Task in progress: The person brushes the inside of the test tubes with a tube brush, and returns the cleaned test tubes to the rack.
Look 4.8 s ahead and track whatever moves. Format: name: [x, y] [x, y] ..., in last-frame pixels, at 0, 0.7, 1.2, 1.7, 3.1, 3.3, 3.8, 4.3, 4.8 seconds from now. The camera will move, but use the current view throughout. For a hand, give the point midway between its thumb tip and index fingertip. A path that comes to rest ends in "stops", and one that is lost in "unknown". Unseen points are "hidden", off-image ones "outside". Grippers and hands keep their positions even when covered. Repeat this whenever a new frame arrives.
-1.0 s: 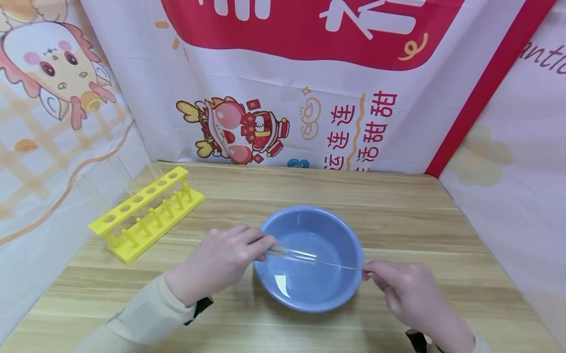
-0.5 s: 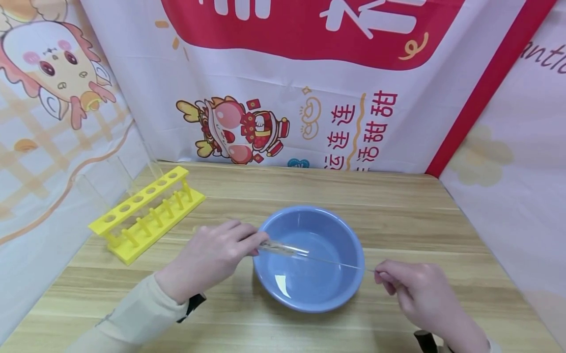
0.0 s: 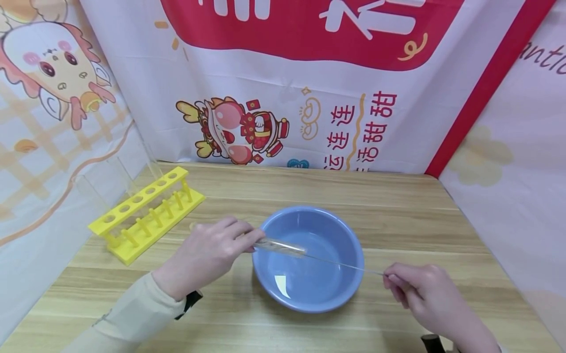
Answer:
clear glass test tube: [249, 240] [243, 240] [237, 250] [247, 251] [260, 252] [261, 251] [262, 250] [265, 250] [265, 244]
wire-handled tube brush: [330, 262] [336, 264] [335, 267] [335, 269] [292, 262] [289, 260] [285, 256] [281, 255] [280, 247]
left hand: [255, 243] [251, 244] [254, 255] [255, 256] [268, 255] [269, 253] [270, 252] [273, 251] [274, 246]

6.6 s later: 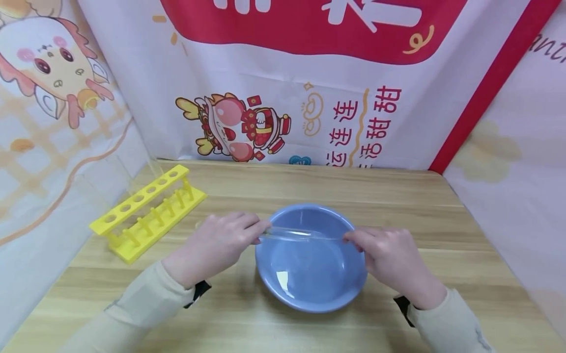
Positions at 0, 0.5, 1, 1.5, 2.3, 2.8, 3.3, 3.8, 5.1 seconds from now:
clear glass test tube: [255, 230] [250, 229] [244, 229] [240, 228] [239, 224] [237, 224] [233, 227] [218, 216] [238, 209]
wire-handled tube brush: [289, 235] [296, 235] [303, 241] [312, 243] [332, 246] [338, 247] [345, 250] [374, 253] [369, 261]
left hand: [262, 233] [258, 232] [251, 232] [248, 228] [246, 225] [244, 226] [241, 226] [225, 219] [245, 219]
right hand: [351, 239] [358, 244] [356, 252] [365, 253] [377, 256] [383, 258] [389, 262] [427, 268] [420, 273]

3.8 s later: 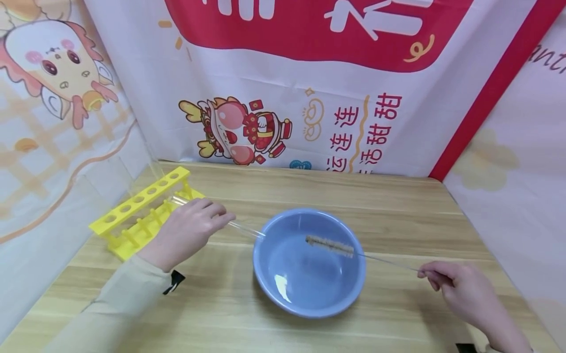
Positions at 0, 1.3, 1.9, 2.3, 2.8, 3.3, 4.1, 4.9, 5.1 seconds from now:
clear glass test tube: [218, 218] [237, 211] [208, 166] [165, 119] [162, 131] [166, 144] [172, 165] stops
wire-handled tube brush: [372, 258] [368, 266] [365, 268] stops
left hand: [225, 222] [245, 222] [232, 176] [177, 123] [164, 134] [168, 146] [170, 153] [167, 136] [173, 128]
right hand: [425, 274] [419, 279] [419, 279] [416, 279] stops

